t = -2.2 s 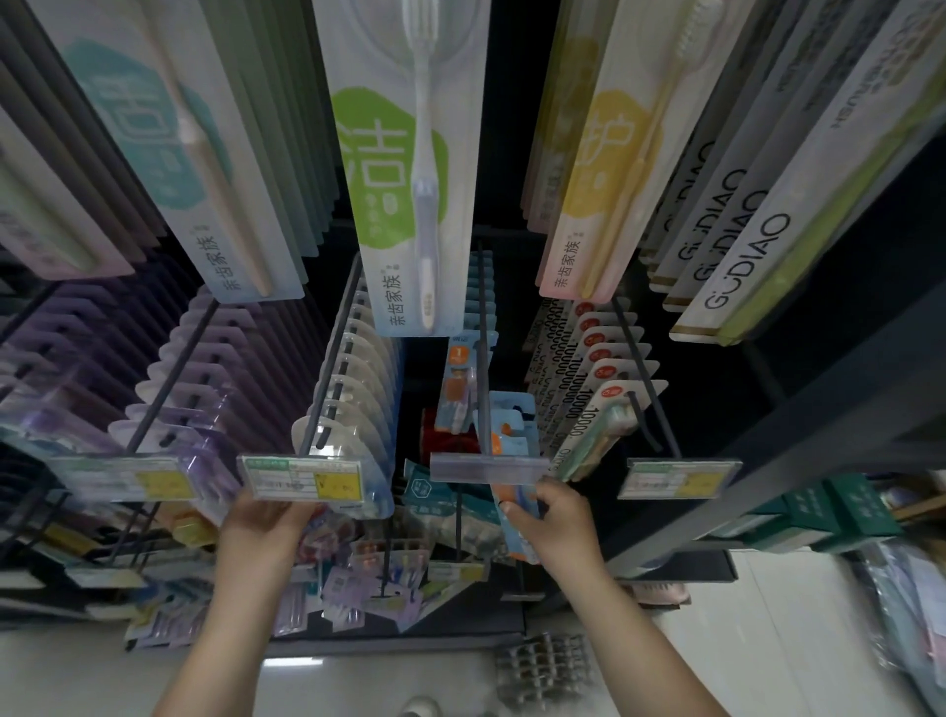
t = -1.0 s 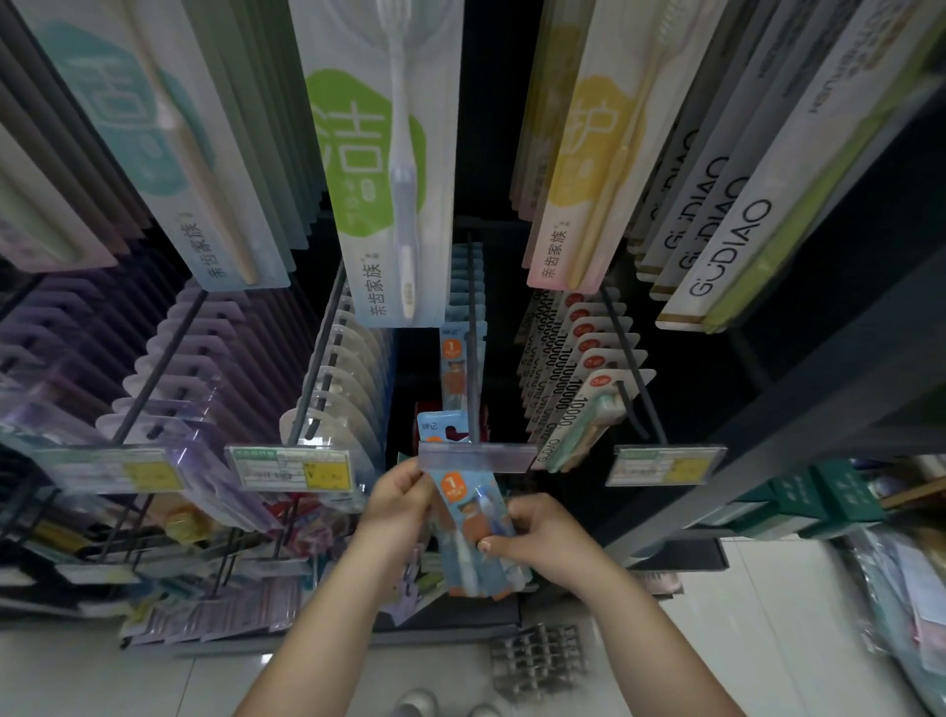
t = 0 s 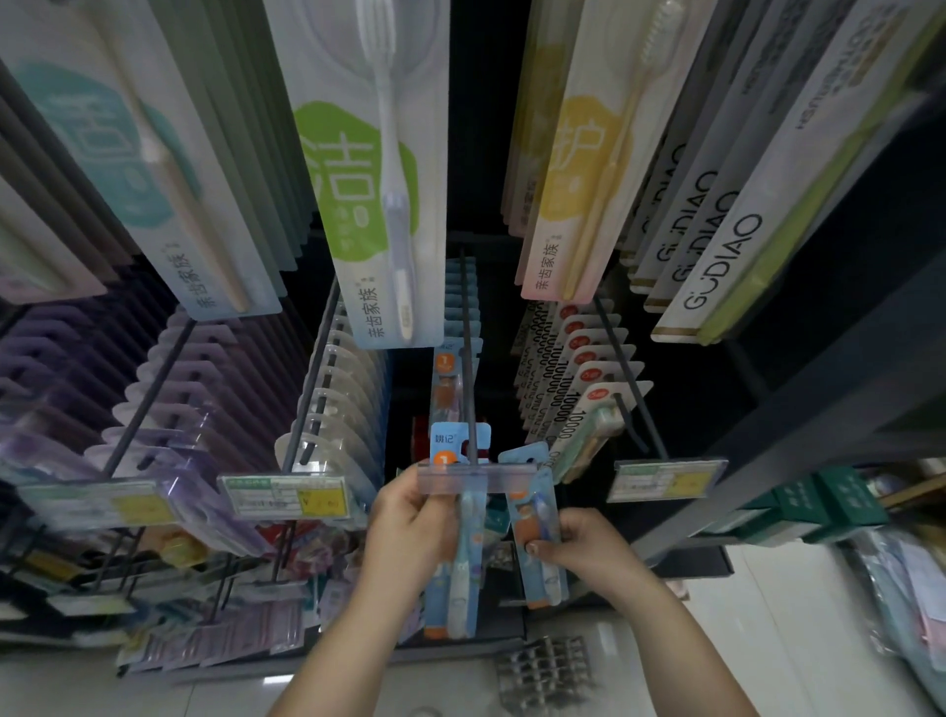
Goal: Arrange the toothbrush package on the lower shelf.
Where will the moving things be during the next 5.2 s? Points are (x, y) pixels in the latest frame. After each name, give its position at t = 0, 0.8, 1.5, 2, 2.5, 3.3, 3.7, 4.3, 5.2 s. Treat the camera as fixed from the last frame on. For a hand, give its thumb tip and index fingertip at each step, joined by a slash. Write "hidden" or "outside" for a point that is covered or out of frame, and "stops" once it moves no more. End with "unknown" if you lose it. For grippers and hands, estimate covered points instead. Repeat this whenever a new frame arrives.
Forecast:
blue and orange toothbrush pack: (457, 529) (461, 424) (454, 396) hidden hidden hidden hidden hidden hidden
blue and orange toothbrush pack: (534, 525) (492, 530) (473, 503) (463, 420) (460, 413) (453, 408) stops
left hand: (448, 471)/(472, 477) (452, 399)/(468, 422) (437, 412)/(450, 414) (430, 420)/(440, 410) (445, 425)/(455, 408) (429, 478)/(436, 458) (369, 556)/(381, 528) (99, 542)/(108, 517) (116, 464)/(126, 471)
right hand: (526, 545)/(522, 541) (494, 557)/(495, 554) (465, 526)/(463, 508) (453, 451)/(453, 457) (444, 431)/(443, 439) (455, 502)/(472, 448) (384, 562)/(388, 508) (190, 544)/(174, 512) (175, 489)/(151, 470)

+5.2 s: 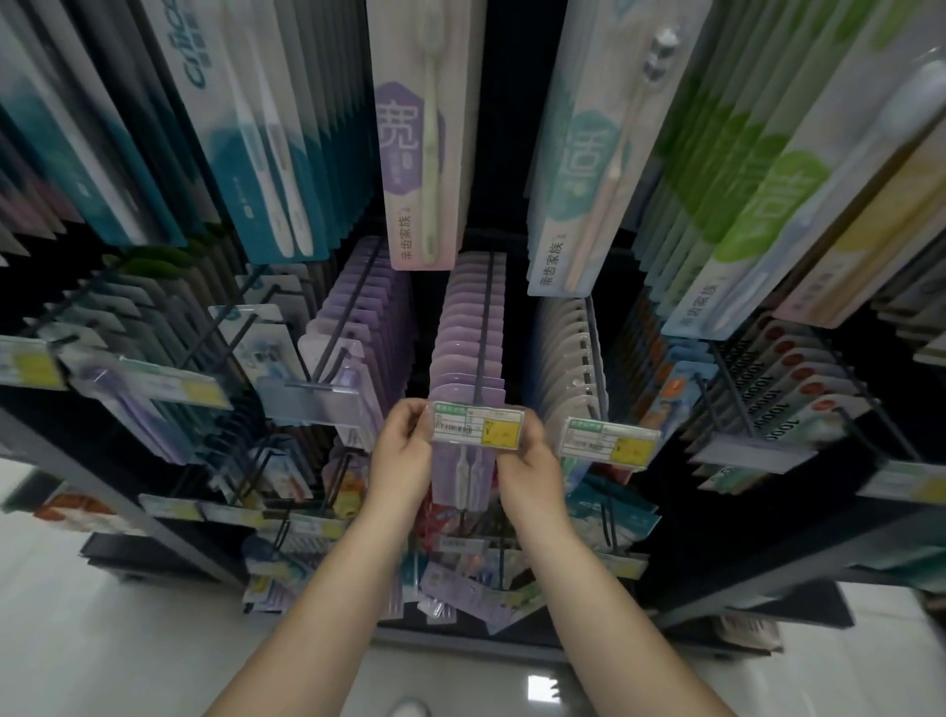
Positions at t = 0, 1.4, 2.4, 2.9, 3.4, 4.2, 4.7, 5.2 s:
purple toothbrush pack: (463, 458) (405, 515) (462, 534) (472, 538) (478, 540) (489, 540) (496, 536) (495, 533)
pink toothbrush pack: (346, 392) (346, 392) (351, 397) (337, 466) (403, 493) (456, 474) (450, 458) (455, 422)
left hand: (434, 404)/(446, 410) (386, 447)/(404, 452) (299, 371)/(318, 363) (312, 402)/(323, 400) (402, 433)/(406, 436) (448, 409)/(453, 410) (436, 394)/(437, 398) (421, 384)/(420, 382)
right hand: (485, 429)/(485, 409) (413, 454)/(410, 435) (493, 470)/(490, 464) (497, 475)/(495, 478) (501, 475)/(496, 473) (508, 476)/(502, 480) (507, 476)/(507, 485) (505, 480)/(501, 469)

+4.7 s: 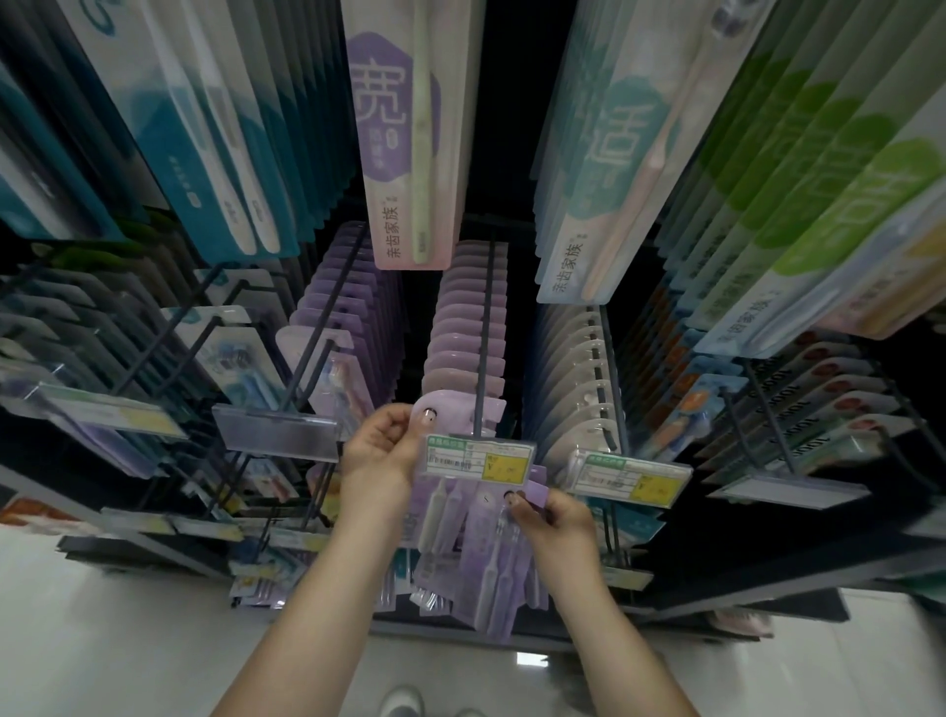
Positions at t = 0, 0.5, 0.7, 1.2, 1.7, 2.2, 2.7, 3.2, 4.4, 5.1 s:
purple toothbrush pack: (494, 554) (492, 556) (493, 557) (500, 561) (498, 568) (500, 571) (502, 570) (505, 567) (512, 570) (385, 555)
pink toothbrush pack: (445, 488) (451, 445) (459, 437) (459, 437) (459, 437) (459, 437) hidden hidden hidden hidden
pink toothbrush pack: (334, 383) (334, 383) (334, 383) (330, 386) (295, 444) (420, 487) (464, 460) (458, 455) stops
left hand: (429, 411)/(430, 417) (412, 399)/(411, 397) (353, 384)/(322, 385) (360, 355)/(328, 346) (334, 427)/(291, 404) (454, 497)/(386, 430) (506, 475)/(433, 406) (499, 469)/(417, 409) (426, 507)/(388, 466) (364, 506)/(380, 510)
right hand: (507, 495)/(507, 503) (506, 502)/(502, 492) (505, 502)/(501, 492) (514, 504)/(511, 501) (512, 509)/(511, 508) (514, 513)/(512, 507) (517, 517)/(510, 511) (521, 509)/(516, 501) (518, 535)/(519, 531) (379, 491)/(374, 489)

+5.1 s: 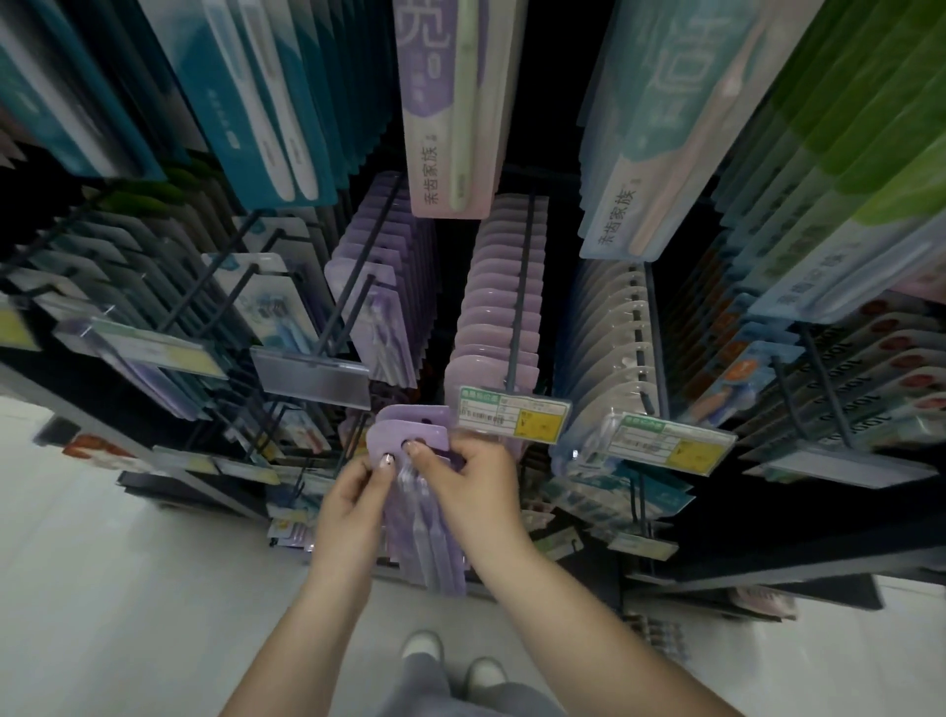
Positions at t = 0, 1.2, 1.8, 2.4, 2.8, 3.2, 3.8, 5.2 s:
purple toothbrush pack: (414, 503) (328, 431) (345, 366) (363, 330) (363, 330) (363, 330) (363, 330) hidden
purple toothbrush pack: (436, 495) (416, 481) (415, 471) (359, 442) (343, 428) (338, 415) (335, 410) (361, 353)
left hand: (394, 457)/(409, 461) (298, 362)/(312, 373) (312, 338)/(321, 342) (301, 376)/(347, 385) (327, 374)/(341, 378) (342, 381)/(351, 358) (350, 376)/(349, 361) (319, 362)/(302, 341)
right hand: (409, 443)/(404, 440) (400, 447)/(392, 440) (404, 440)/(394, 438) (365, 426)/(357, 416) (350, 409)/(330, 387) (355, 401)/(335, 362) (363, 404)/(340, 364) (362, 454)/(367, 356)

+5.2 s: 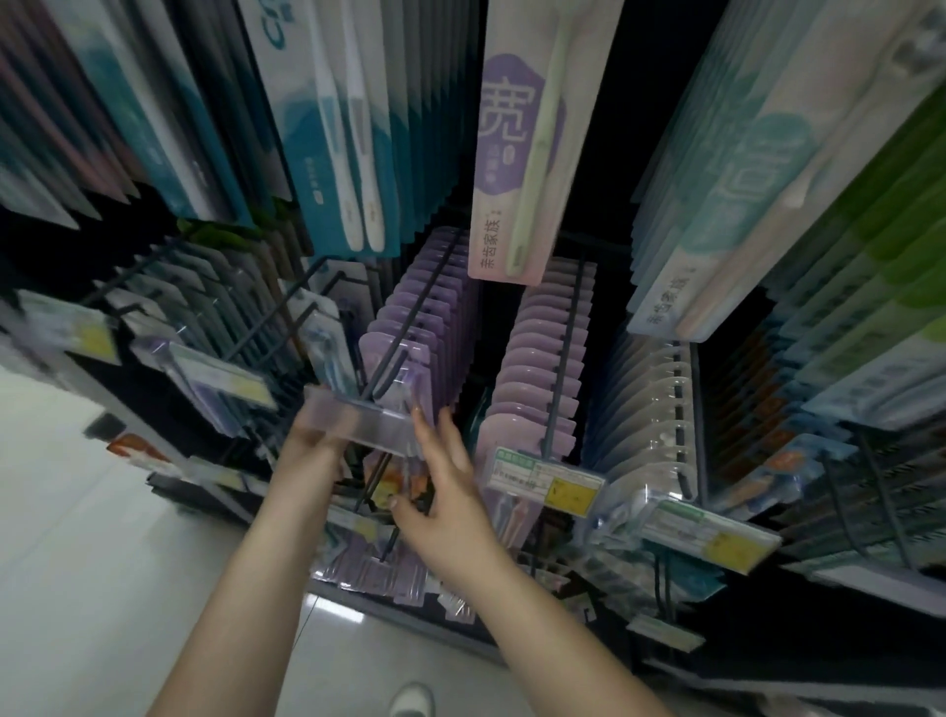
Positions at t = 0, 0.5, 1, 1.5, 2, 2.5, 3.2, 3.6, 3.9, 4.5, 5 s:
white-teal pack of purple toothbrushes: (197, 387) (197, 387) (197, 387) (197, 387) (192, 379) (185, 410) (293, 452) (322, 472) (330, 462) (343, 461) (339, 465)
white-teal pack of blue toothbrushes: (325, 347) (325, 347) (325, 347) (325, 347) (325, 347) (325, 347) (325, 347) (332, 337) (319, 348) (282, 397) (245, 421)
left hand: (362, 401)/(347, 376) (287, 458)/(246, 422) (213, 399)/(116, 376) (224, 368)/(168, 343) (186, 369)/(158, 328) (151, 387)/(133, 361) (205, 411)/(240, 382) (299, 318)/(304, 289) (305, 309)/(311, 314) (283, 324)/(283, 343) (246, 335)/(253, 353)
right hand: (390, 496)/(408, 401) (367, 529)/(376, 436) (282, 487)/(294, 401) (233, 428)/(253, 389) (183, 385)/(207, 337) (156, 380)/(191, 344) (266, 434)/(279, 412) (309, 445)/(312, 423) (317, 436)/(322, 416) (323, 442)/(326, 421) (321, 443)/(332, 421)

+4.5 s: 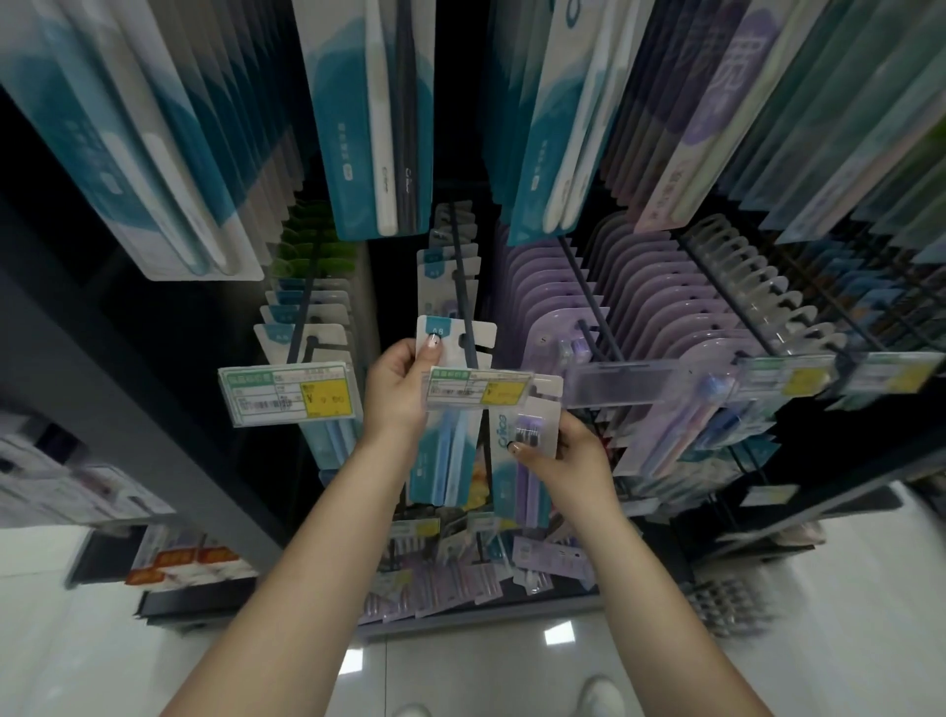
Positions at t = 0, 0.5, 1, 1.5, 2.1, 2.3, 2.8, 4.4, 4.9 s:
white-teal pack of purple toothbrushes: (525, 452) (521, 459) (512, 459) (490, 463) (484, 460) (485, 460) (478, 455) (465, 361) (461, 345)
white-teal pack of blue toothbrushes: (448, 414) (431, 448) (376, 503) (309, 501) (303, 474) (314, 459) (317, 432) (316, 414) (316, 414)
left hand: (434, 337)/(446, 355) (414, 358)/(431, 373) (360, 408)/(377, 423) (271, 411)/(288, 403) (273, 398)/(286, 375) (277, 397)/(290, 372) (266, 377)/(284, 382) (438, 331)/(425, 286) (437, 328)/(426, 289)
right hand: (510, 440)/(519, 416) (509, 442)/(518, 415) (499, 438)/(509, 411) (475, 445)/(483, 420) (470, 436)/(477, 410) (471, 437)/(479, 409) (461, 440)/(469, 413) (499, 351)/(496, 354) unknown

